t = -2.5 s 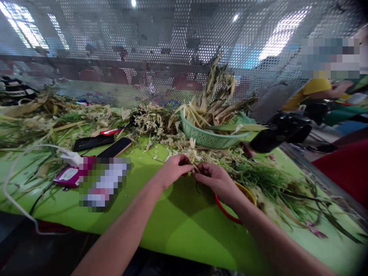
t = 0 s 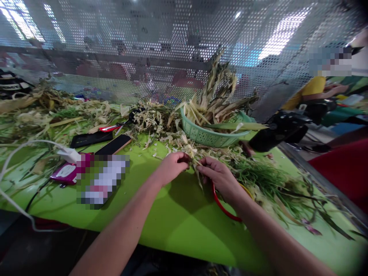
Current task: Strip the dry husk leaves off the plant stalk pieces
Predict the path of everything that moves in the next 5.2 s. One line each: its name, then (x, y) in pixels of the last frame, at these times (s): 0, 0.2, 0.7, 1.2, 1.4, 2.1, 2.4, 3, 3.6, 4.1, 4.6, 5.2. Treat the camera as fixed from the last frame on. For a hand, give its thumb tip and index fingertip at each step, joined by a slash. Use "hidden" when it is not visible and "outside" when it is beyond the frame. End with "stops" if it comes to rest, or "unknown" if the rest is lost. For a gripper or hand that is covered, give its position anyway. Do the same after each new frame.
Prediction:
pale stalk piece with dry husk: (194, 164) (194, 163) (195, 164) (192, 165) (191, 165) (183, 157) (183, 152) (183, 161) (187, 165) (187, 165) (188, 163) (194, 163)
scissors with red and yellow handles: (224, 196) (224, 196) (224, 196) (224, 196) (224, 196) (218, 188) (229, 182) (242, 178) (243, 182) (241, 182) (235, 181) (245, 189)
left hand: (191, 166)/(192, 164) (198, 165)/(193, 164) (196, 164)/(193, 164) (195, 161)/(190, 164) (194, 160)/(188, 163) (185, 153)/(181, 154) (186, 150)/(185, 148) (193, 157)/(192, 154) (196, 161)/(195, 159) (197, 161)/(195, 160) (194, 160)/(195, 156) (198, 165)/(197, 159)
right hand: (197, 166)/(199, 170) (195, 166)/(198, 171) (197, 167)/(201, 172) (195, 167)/(200, 175) (191, 173)/(197, 178) (235, 199)/(223, 182) (237, 190)/(228, 170) (239, 180)/(225, 167) (236, 182)/(220, 173) (233, 181)/(220, 176) (230, 182)/(226, 170) (202, 154)/(204, 158)

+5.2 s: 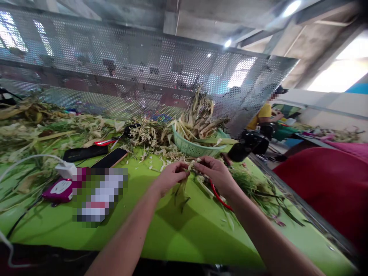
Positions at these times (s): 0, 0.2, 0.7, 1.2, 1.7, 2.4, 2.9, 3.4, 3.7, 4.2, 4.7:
pale stalk piece with dry husk: (188, 172) (188, 170) (191, 171) (189, 168) (188, 168) (185, 164) (186, 170) (187, 168) (188, 169) (186, 167) (187, 175)
left hand: (191, 174)/(190, 169) (192, 170)/(188, 170) (196, 174)/(191, 173) (191, 170)/(188, 168) (186, 164)/(185, 160) (184, 162)/(178, 164) (188, 165)/(181, 168) (188, 169)/(183, 167) (190, 165)/(184, 165) (188, 165)/(184, 163) (191, 172)/(187, 168)
right hand: (194, 163)/(196, 167) (193, 164)/(195, 167) (196, 166)/(197, 170) (198, 164)/(194, 167) (191, 173)/(192, 175) (192, 169)/(189, 171) (189, 173)/(191, 177) (191, 174)/(191, 171) (190, 172)/(191, 172) (191, 172)/(190, 173) (195, 170)/(194, 172)

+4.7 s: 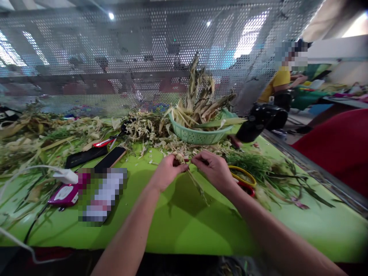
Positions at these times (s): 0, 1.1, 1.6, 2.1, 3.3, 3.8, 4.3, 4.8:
pale stalk piece with dry husk: (187, 166) (182, 159) (183, 159) (183, 158) (208, 137) (201, 140) (188, 157) (189, 151)
left hand: (191, 163)/(187, 159) (184, 157)/(176, 152) (188, 162)/(181, 152) (186, 160)/(181, 152) (162, 150)/(158, 145) (172, 148)/(166, 139) (186, 160)/(181, 159) (185, 157)/(184, 155)
right hand: (195, 160)/(194, 163) (190, 163)/(190, 165) (195, 158)/(196, 161) (191, 161)/(192, 165) (219, 143)/(217, 145) (213, 147)/(212, 150) (200, 158)/(200, 160) (206, 150)/(204, 148)

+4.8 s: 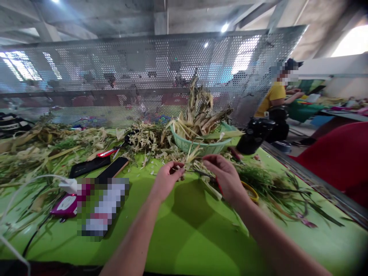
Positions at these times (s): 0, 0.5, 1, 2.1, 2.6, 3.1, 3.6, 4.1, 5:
pale stalk piece with dry husk: (189, 163) (193, 168) (194, 170) (194, 169) (194, 169) (196, 168) (197, 168) (195, 168) (191, 168)
left hand: (185, 169)/(185, 167) (194, 177)/(191, 173) (194, 177)/(191, 175) (192, 173)/(189, 175) (193, 175)/(192, 173) (194, 174)/(190, 175) (193, 173)/(189, 176) (191, 172)/(189, 173) (188, 170)/(186, 169)
right hand: (205, 162)/(204, 160) (195, 170)/(197, 172) (193, 171)/(198, 176) (195, 173)/(196, 172) (194, 172)/(194, 172) (196, 168)/(196, 167) (200, 166)/(199, 164) (197, 169)/(195, 167) (193, 171)/(195, 174)

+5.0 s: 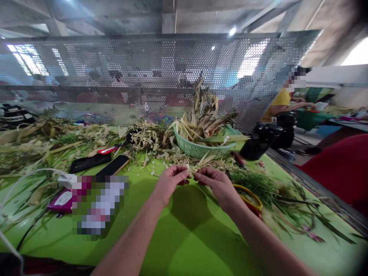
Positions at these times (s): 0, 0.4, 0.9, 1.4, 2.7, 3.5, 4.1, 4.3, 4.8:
right hand: (195, 174)/(196, 177) (196, 172)/(196, 177) (198, 170)/(198, 176) (196, 174)/(195, 175) (198, 170)/(198, 175) (192, 176)/(193, 167) (193, 175)/(195, 166) (192, 176)/(193, 167) (191, 178)/(192, 179)

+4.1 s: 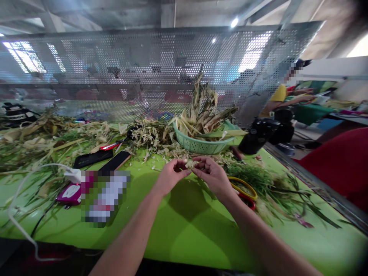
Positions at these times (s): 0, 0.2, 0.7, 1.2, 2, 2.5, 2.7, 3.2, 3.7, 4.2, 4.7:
pale stalk piece with dry husk: (190, 164) (188, 164) (188, 165) (192, 172) (182, 193) (183, 197) (183, 197) (183, 197) (185, 198) (185, 199) (182, 197)
left hand: (192, 170)/(187, 166) (189, 167)/(186, 167) (190, 166)/(187, 167) (184, 166)/(181, 166) (183, 182)/(181, 175) (184, 186)/(178, 177) (185, 188)/(178, 177) (187, 189)/(179, 179) (190, 189)/(183, 179) (186, 193)/(180, 182) (183, 188)/(178, 181)
right hand: (193, 169)/(194, 160) (191, 170)/(193, 161) (190, 171)/(192, 172) (213, 172)/(212, 169) (273, 210)/(268, 203) (271, 211)/(266, 204) (270, 211)/(266, 204) (261, 208)/(258, 202) (243, 205)/(240, 197) (190, 206)/(189, 200) (187, 208)/(187, 203)

